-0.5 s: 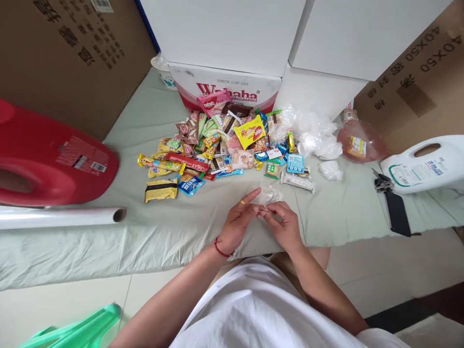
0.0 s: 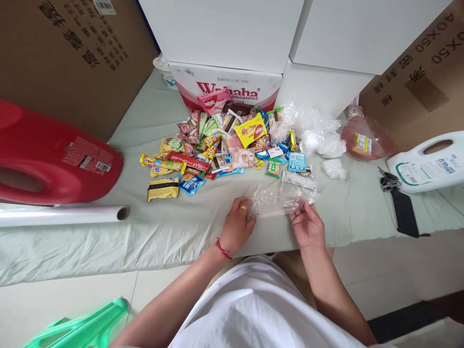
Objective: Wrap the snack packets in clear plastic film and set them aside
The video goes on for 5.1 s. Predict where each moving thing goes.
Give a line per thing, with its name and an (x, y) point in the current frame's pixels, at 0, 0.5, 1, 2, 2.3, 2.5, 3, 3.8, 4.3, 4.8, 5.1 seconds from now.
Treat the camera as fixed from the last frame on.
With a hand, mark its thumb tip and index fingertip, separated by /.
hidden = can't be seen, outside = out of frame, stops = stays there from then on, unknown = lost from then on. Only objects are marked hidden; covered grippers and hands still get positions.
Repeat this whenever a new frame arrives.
clear plastic film sheet: (279, 198) (279, 201) (270, 214) (254, 220) (252, 221) (260, 212) (253, 211) (255, 219) (255, 217) (250, 219) (250, 219)
pale pink snack packet: (244, 158) (244, 158) (244, 158) (244, 158) (244, 158) (244, 158) (244, 158) (244, 158) (244, 158) (244, 158) (251, 208)
left hand: (254, 216)/(254, 205) (241, 214)/(244, 214) (241, 227)/(245, 229) (212, 272)/(211, 280) (215, 244)/(218, 250) (256, 225)/(258, 231) (251, 215)/(245, 197) (243, 218)/(243, 197) (230, 208)/(232, 194) (235, 214)/(231, 193) (228, 210)/(231, 193)
right hand: (303, 201)/(306, 204) (309, 214)/(313, 215) (267, 195)/(267, 198) (255, 185)/(256, 189) (241, 187)/(243, 192) (243, 183)/(241, 182) (300, 224)/(298, 219) (275, 184)/(273, 175) (292, 243)/(289, 244) (247, 170)/(243, 152) (255, 217)/(245, 195)

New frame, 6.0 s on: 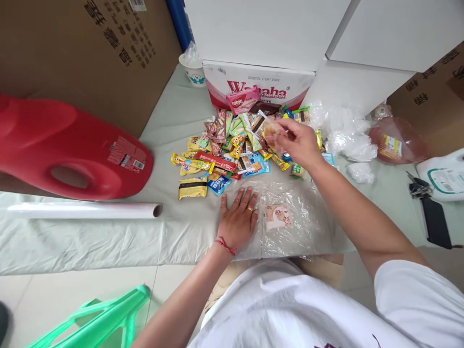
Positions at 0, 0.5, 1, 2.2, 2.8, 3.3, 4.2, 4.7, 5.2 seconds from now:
clear plastic film sheet: (279, 219) (279, 219) (279, 219) (279, 219) (279, 219) (275, 220) (277, 208) (274, 213) (264, 219)
orange-pink snack packet: (273, 132) (278, 213) (274, 212) (284, 212) (280, 218) (283, 216) (283, 216) (279, 216) (272, 215)
right hand: (275, 139)/(270, 132) (274, 205)/(269, 194) (275, 224)/(271, 205) (295, 214)/(291, 208) (287, 248)/(288, 213) (318, 249)/(308, 246) (272, 190)/(272, 179) (280, 207)/(270, 205) (283, 229)/(263, 220)

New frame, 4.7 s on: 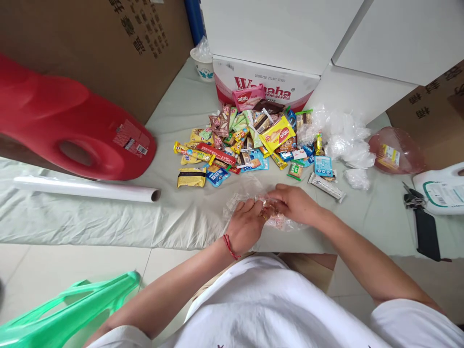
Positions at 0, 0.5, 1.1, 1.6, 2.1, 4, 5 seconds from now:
clear plastic film sheet: (268, 209) (258, 214) (278, 210) (282, 215) (264, 204) hidden (368, 188)
pale pink snack packet: (276, 217) (265, 213) (274, 214) (282, 216) (267, 206) hidden (368, 189)
orange-pink snack packet: (271, 210) (264, 208) (273, 210) (281, 212) hidden hidden (368, 186)
translucent pink bowl: (397, 151) (397, 151) (397, 151) (397, 151) (397, 151) (394, 148) (391, 183)
left hand: (264, 215)/(270, 211) (217, 186)/(222, 179) (268, 212)/(269, 214) (273, 216)/(269, 214) (270, 220)/(274, 220) (252, 220)/(258, 213) (252, 221)/(257, 216)
right hand: (274, 202)/(265, 201) (275, 224)/(257, 214) (272, 228)/(262, 223) (293, 217)/(295, 221) (272, 202)/(266, 207) (388, 133)/(386, 144) (381, 190)/(373, 185)

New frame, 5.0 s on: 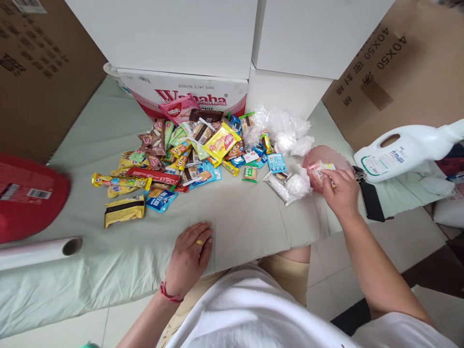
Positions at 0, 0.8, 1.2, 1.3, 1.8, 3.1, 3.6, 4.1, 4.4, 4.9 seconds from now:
clear plastic film sheet: hidden (230, 205) (219, 206) (214, 206) (225, 211) (226, 221) (223, 215) (220, 214) (230, 220) (226, 211)
crumpled plastic film wad: hidden hidden (238, 202) (254, 189) stops
left hand: (209, 240)/(214, 232) (228, 208)/(231, 214) (216, 212)/(217, 219) (211, 212)/(213, 219) (219, 217)/(219, 224) (219, 224)/(216, 225) (222, 225)/(219, 230) (221, 225)/(218, 231) (229, 228)/(226, 226) (206, 216)/(205, 220)
right hand: (321, 176)/(316, 172) (236, 221)/(230, 212) (243, 201)/(244, 202) (259, 187)/(260, 187) (232, 210)/(234, 213) (236, 213)/(235, 214) (226, 223)/(227, 227) (229, 225)/(232, 227) (231, 225)/(234, 226) (247, 214)/(247, 209)

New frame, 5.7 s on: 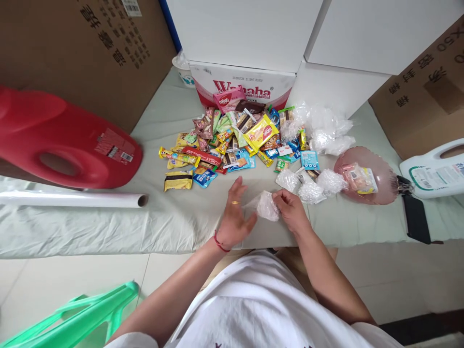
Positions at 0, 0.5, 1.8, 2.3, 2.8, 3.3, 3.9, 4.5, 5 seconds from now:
clear plastic film sheet: (266, 205) (254, 204) (263, 201) (261, 207) (254, 205) (260, 209) (257, 212) (235, 206) (229, 202)
left hand: (260, 212)/(251, 192) (252, 194)/(248, 198) (259, 208)/(253, 217) (254, 201)/(243, 220) (245, 199)/(237, 217) (245, 200)/(248, 217) (230, 204)/(231, 217) (276, 224)/(264, 213) (261, 195)/(259, 198)
right hand: (271, 195)/(274, 202) (277, 201)/(278, 198) (268, 196)/(269, 190) (271, 192)/(271, 193) (273, 191)/(273, 193) (275, 193)/(277, 197) (297, 176)/(301, 182) (278, 182)/(283, 191) (278, 194)/(279, 193)

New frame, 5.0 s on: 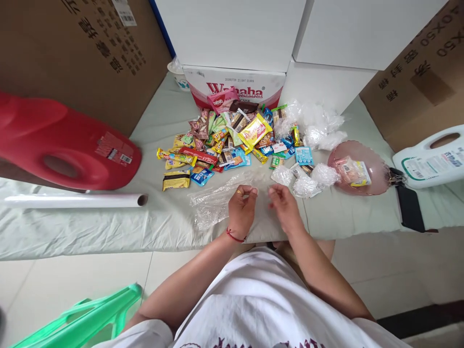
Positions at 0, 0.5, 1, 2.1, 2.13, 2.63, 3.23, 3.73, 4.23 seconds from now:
clear plastic film sheet: (225, 198) (241, 204) (235, 192) (244, 195) (244, 196) (240, 200) (238, 200) (254, 195) (250, 216)
left hand: (256, 190)/(254, 194) (211, 179)/(201, 185) (193, 180)/(194, 189) (230, 192)/(237, 195) (229, 194)/(237, 196) (212, 202)/(203, 214) (182, 200)/(184, 197) (244, 207)/(250, 197) (205, 254)/(227, 241)
right hand: (271, 188)/(274, 188) (284, 194)/(286, 193) (270, 185)/(277, 186) (268, 192)/(277, 198) (269, 193)/(279, 198) (279, 189)/(286, 190) (274, 198)/(280, 199) (273, 197)/(281, 188) (290, 241)/(284, 229)

